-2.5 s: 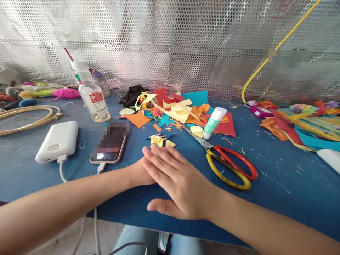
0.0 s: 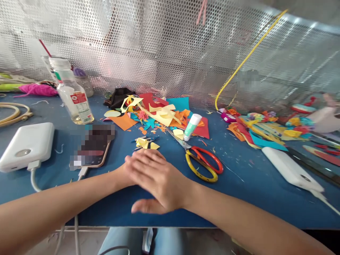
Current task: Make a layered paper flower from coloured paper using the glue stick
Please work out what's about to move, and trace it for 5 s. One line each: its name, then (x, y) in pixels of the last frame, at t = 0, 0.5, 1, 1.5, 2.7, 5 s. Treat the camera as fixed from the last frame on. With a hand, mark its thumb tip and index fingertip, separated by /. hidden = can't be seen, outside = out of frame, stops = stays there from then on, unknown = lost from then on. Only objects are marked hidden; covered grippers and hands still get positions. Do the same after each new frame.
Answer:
pale yellow rounded paper piece: (178, 133) (178, 133) (169, 130) (168, 146) (168, 150) (166, 168)
left hand: (164, 157)/(167, 163) (149, 130)/(151, 131) (151, 133)/(152, 131) (169, 143)/(165, 145) (166, 154)/(165, 152) unknown
right hand: (132, 225)/(123, 184) (183, 130)/(176, 120) (176, 131)/(170, 125) (171, 144)/(166, 144) (175, 151)/(170, 151) (171, 161)/(169, 159)

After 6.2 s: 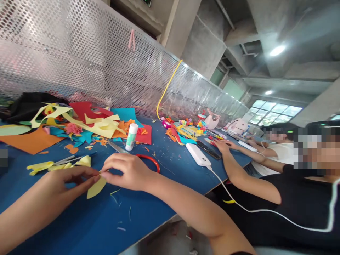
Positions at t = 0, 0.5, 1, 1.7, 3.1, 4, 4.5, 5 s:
pale yellow rounded paper piece: (97, 186) (94, 181) (97, 177) (101, 177) (100, 181) (100, 181) (102, 181) (101, 175)
left hand: (100, 182)/(100, 181) (98, 178)/(102, 177) (96, 172)/(99, 173) (99, 176)/(102, 179) (97, 181)/(100, 183) (100, 180)/(98, 182) (100, 181)/(99, 183) (98, 177)/(95, 177)
right hand: (104, 174)/(103, 173) (106, 173)/(99, 174) (108, 169)/(107, 169) (106, 173)/(105, 175) (105, 177)/(104, 177) (105, 176)/(105, 179) (105, 178)/(104, 179) (107, 175)/(105, 176)

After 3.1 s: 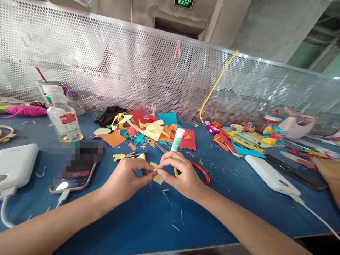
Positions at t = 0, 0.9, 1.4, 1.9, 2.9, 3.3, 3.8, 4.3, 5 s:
pale yellow rounded paper piece: (157, 174) (157, 173) (158, 174) (158, 169) (156, 196) (157, 181) (153, 187) (151, 191) (152, 192)
left hand: (155, 172)/(156, 175) (157, 172)/(154, 174) (157, 173)/(155, 175) (156, 169)/(153, 169) (149, 180)/(156, 178) (155, 174)/(156, 174) (153, 180)/(153, 183) (153, 179)/(149, 185) (151, 184)/(153, 187)
right hand: (160, 171)/(160, 171) (161, 170)/(160, 172) (161, 172)/(160, 173) (163, 170)/(161, 170) (155, 186)/(153, 182) (158, 173)/(156, 168) (158, 174)/(154, 175) (155, 179)/(151, 179) (159, 182)/(157, 183)

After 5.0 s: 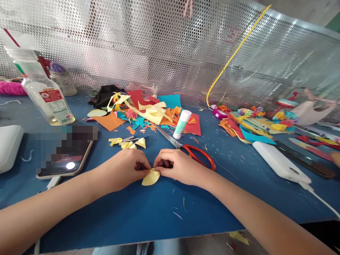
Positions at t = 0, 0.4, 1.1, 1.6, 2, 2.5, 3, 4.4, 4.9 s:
pale yellow rounded paper piece: (151, 178) (151, 178) (152, 176) (157, 162) (157, 156) (157, 157) (159, 156) (157, 159) (154, 161)
left hand: (149, 170)/(152, 173) (151, 171)/(154, 174) (149, 171)/(154, 176) (159, 159)/(158, 163) (153, 157)/(157, 154) (154, 159)/(158, 159) (158, 156)/(158, 156) (157, 160)/(155, 162) (158, 167)/(150, 167)
right hand: (158, 169)/(156, 169) (158, 169)/(155, 170) (164, 167)/(159, 167) (164, 157)/(161, 159) (164, 155)/(158, 153) (164, 157)/(156, 158) (163, 156)/(161, 159) (163, 160)/(162, 164) (159, 163)/(157, 168)

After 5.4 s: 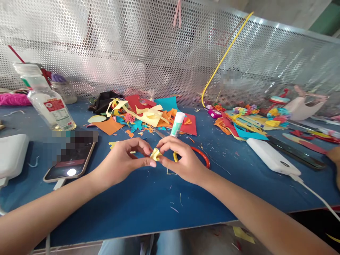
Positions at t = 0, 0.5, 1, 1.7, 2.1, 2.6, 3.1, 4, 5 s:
pale yellow rounded paper piece: (156, 154) (155, 150) (152, 161) (152, 151) (150, 178) (149, 173) (149, 172) (149, 174) (153, 154)
left hand: (156, 162)/(149, 156) (153, 155)/(156, 154) (153, 166)/(150, 167) (153, 151)/(148, 151) (152, 167)/(150, 172) (150, 166)/(149, 168) (151, 166)/(149, 168) (151, 166)/(150, 168) (153, 152)/(156, 154)
right hand: (159, 158)/(160, 156) (158, 156)/(158, 156) (155, 167)/(152, 167) (157, 159)/(157, 156) (151, 168)/(151, 167) (155, 166)/(154, 167) (154, 166)/(152, 167) (156, 165)/(153, 167) (158, 153)/(155, 151)

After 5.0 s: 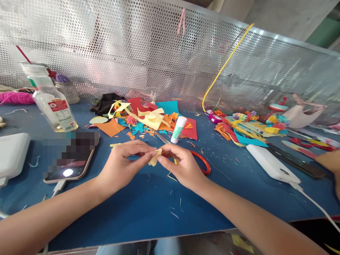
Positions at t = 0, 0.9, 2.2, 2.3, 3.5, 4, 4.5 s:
left hand: (156, 155)/(159, 158) (155, 160)/(155, 160) (157, 161)/(158, 162) (157, 161)/(155, 160) (155, 153)/(153, 150) (156, 157)/(154, 151) (153, 157)/(151, 151)

